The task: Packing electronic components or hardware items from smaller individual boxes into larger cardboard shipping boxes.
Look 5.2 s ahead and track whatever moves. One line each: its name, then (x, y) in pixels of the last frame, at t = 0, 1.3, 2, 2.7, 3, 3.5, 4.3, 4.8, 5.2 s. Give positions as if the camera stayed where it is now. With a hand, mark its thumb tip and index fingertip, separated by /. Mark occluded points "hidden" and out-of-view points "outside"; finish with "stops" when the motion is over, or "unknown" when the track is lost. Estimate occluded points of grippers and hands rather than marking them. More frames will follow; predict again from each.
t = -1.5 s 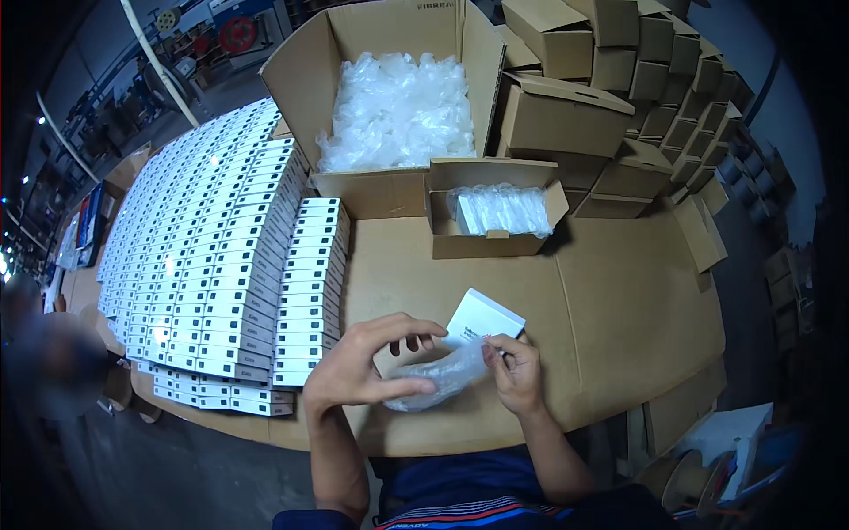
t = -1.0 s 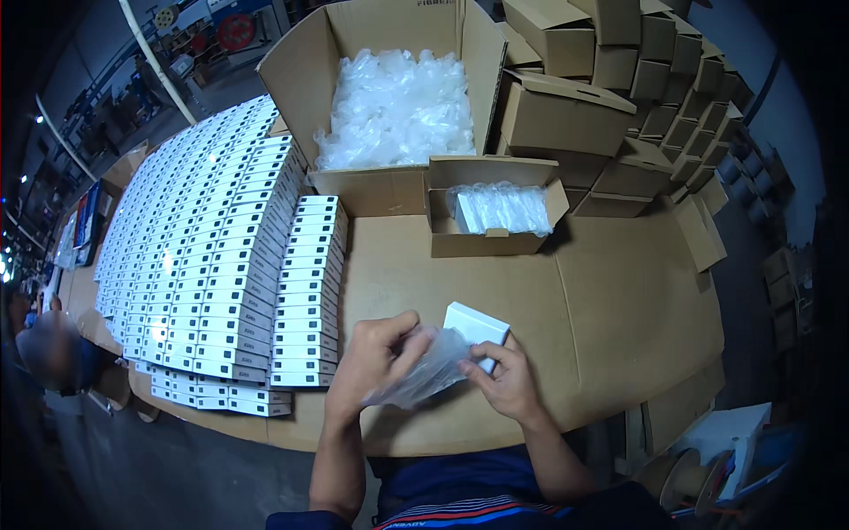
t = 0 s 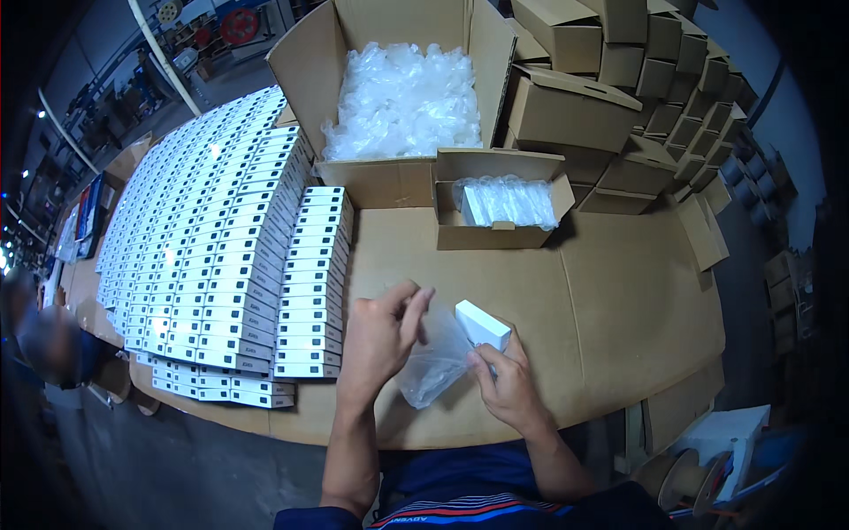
white box with logo: (483, 333) (452, 295) (446, 315) (434, 320) (441, 328) (442, 330) (440, 337) (452, 334) (459, 342)
clear plastic bag: (435, 360) (443, 349) (448, 342) (433, 335) (439, 324) (442, 324) (432, 334) (446, 332) (455, 342)
left hand: (424, 289)/(420, 310) (446, 368)/(440, 346) (450, 365)/(444, 337) (391, 331)/(416, 326) (401, 331)/(414, 317) (405, 336)/(406, 314) (401, 325)/(411, 327) (397, 325)/(412, 324) (443, 355)/(445, 336)
right hand: (469, 360)/(472, 354) (478, 308)/(500, 270) (467, 291)/(472, 279) (472, 323)/(470, 315) (479, 323)/(476, 311) (460, 339)/(470, 312) (452, 367)/(446, 344) (466, 350)/(467, 326) (472, 355)/(469, 329)

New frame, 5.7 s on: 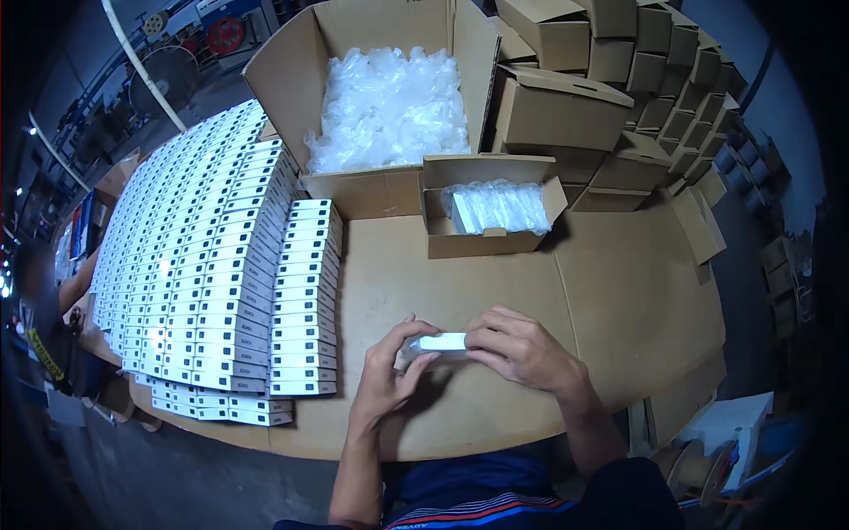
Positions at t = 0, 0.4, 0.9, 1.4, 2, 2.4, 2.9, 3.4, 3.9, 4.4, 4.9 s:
white box with logo: (448, 343) (462, 222) (453, 194) (453, 206) (448, 211) stops
clear plastic bag: (440, 344) (460, 216) (453, 189) (453, 201) (448, 208) stops
white box with logo: (304, 387) (304, 387) (304, 387) (304, 387) (304, 387) (304, 387) (311, 405) (367, 385) (426, 186) (417, 60) (403, 40)
clear plastic bag: hidden hidden hidden hidden hidden hidden hidden hidden hidden (364, 70) (351, 53)
left hand: (433, 355)/(425, 326) (421, 282)/(416, 243) (439, 276)/(425, 229) (440, 279)/(422, 230) (422, 342)/(402, 293) (335, 414)/(321, 394) (327, 419)/(323, 405) (389, 414)/(389, 407) (357, 206)/(354, 184) (355, 76)/(348, 78) (323, 39)/(325, 52)
right hand: (473, 356)/(473, 345) (486, 261)/(493, 250) (463, 216)/(469, 206) (456, 226)/(460, 226) (419, 304)/(431, 244) (352, 384)/(319, 364) (364, 373)/(315, 359) (400, 385)/(382, 356) (436, 216)/(412, 207) (401, 81)/(402, 58) (378, 56)/(380, 56)

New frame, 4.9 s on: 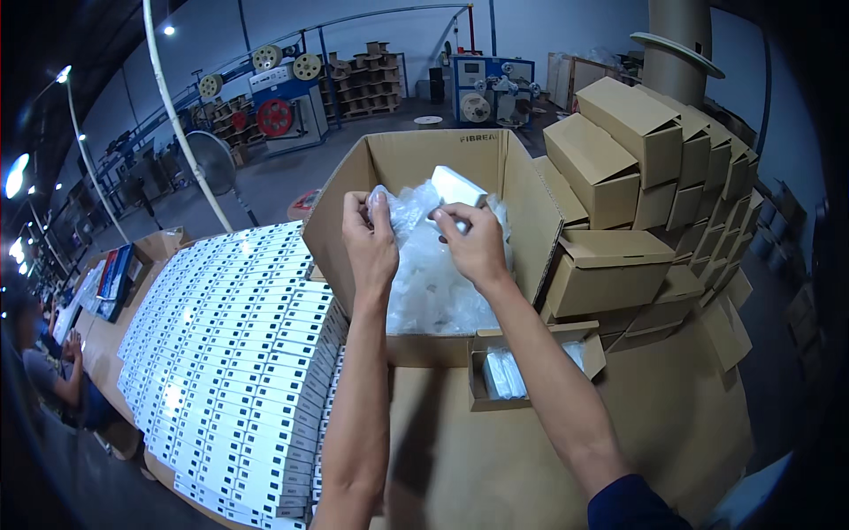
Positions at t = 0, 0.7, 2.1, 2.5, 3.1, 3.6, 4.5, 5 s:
white box with logo: (458, 193) (513, 443) (503, 481) (506, 484) (521, 484) (549, 467) (506, 499) (504, 503)
clear plastic bag: (409, 209) (452, 456) (464, 508) (469, 511) (464, 494) (472, 515) (481, 518) (481, 515)
left hand: (381, 193)/(382, 206) (405, 447)/(399, 478) (436, 498)/(428, 490) (453, 492)/(450, 488) (471, 517)/(457, 484) (483, 526)/(471, 505) (482, 528)/(479, 508) (483, 525)/(476, 500)
right hand: (434, 215)/(435, 212) (502, 457)/(492, 453) (489, 501)/(486, 493) (489, 506)/(495, 499) (496, 507)/(505, 502) (561, 476)/(589, 438) (525, 498)/(552, 479) (510, 499)/(524, 480)

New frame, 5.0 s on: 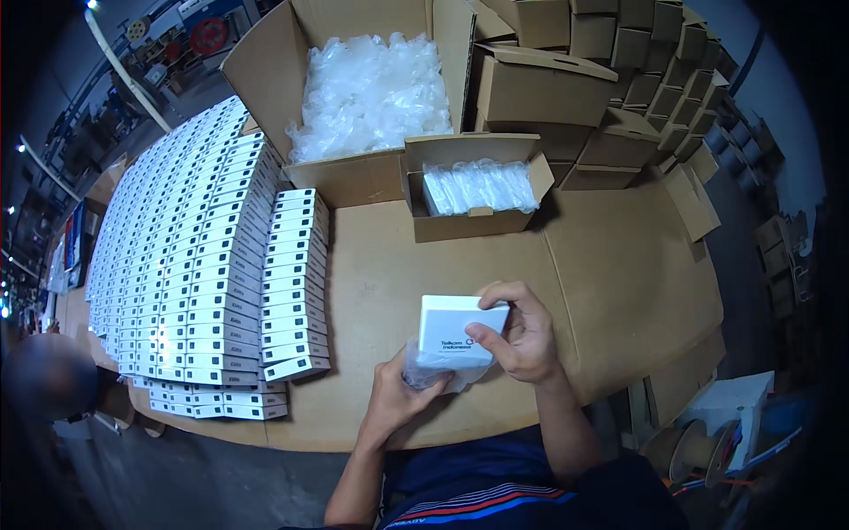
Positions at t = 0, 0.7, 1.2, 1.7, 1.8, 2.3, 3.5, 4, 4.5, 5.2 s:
white box with logo: (459, 331) (418, 328) (428, 343) (437, 338) (437, 343) (434, 341) (431, 337) (447, 230) (415, 173) (407, 194)
clear plastic bag: (444, 364) (422, 353) (426, 339) (432, 336) (437, 346) (429, 339) (424, 340) (441, 227) (414, 168) (406, 190)
left hand: (448, 377)/(436, 347) (379, 343)/(399, 324) (387, 347)/(401, 315) (421, 351)/(410, 314) (426, 352)/(425, 328) (399, 330)/(418, 331) (431, 347)/(430, 327) (411, 270)/(398, 241) (423, 251)/(409, 211) (410, 269)/(402, 224)
right hand: (467, 330)/(479, 303) (454, 338)/(454, 323) (464, 336)/(461, 326) (452, 353)/(455, 325) (451, 356)/(450, 338) (454, 360)/(446, 347) (459, 351)/(451, 336) (467, 248)/(467, 232) (427, 196)/(433, 183) (416, 246)/(421, 211)

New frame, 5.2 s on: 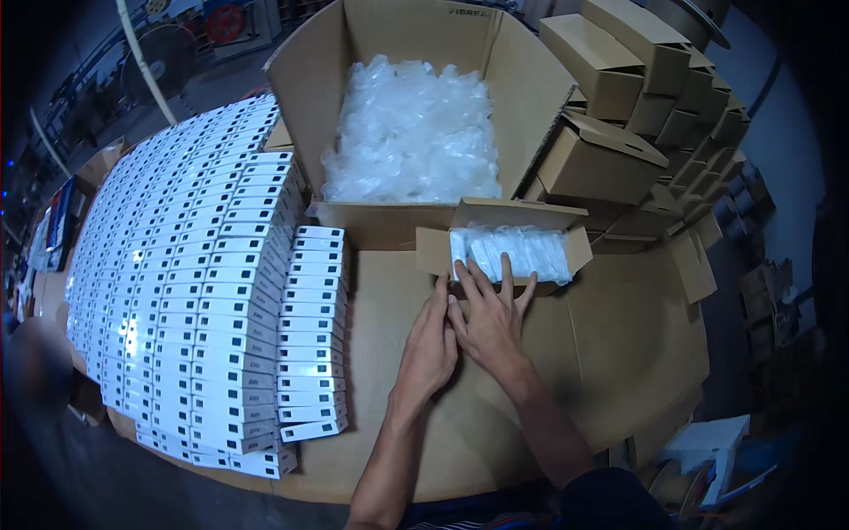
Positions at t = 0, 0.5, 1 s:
left hand: (446, 327)/(444, 279) (381, 444)/(373, 428) (341, 444)/(337, 426)
right hand: (453, 301)/(462, 265) (389, 409)/(350, 385) (381, 417)/(346, 399)

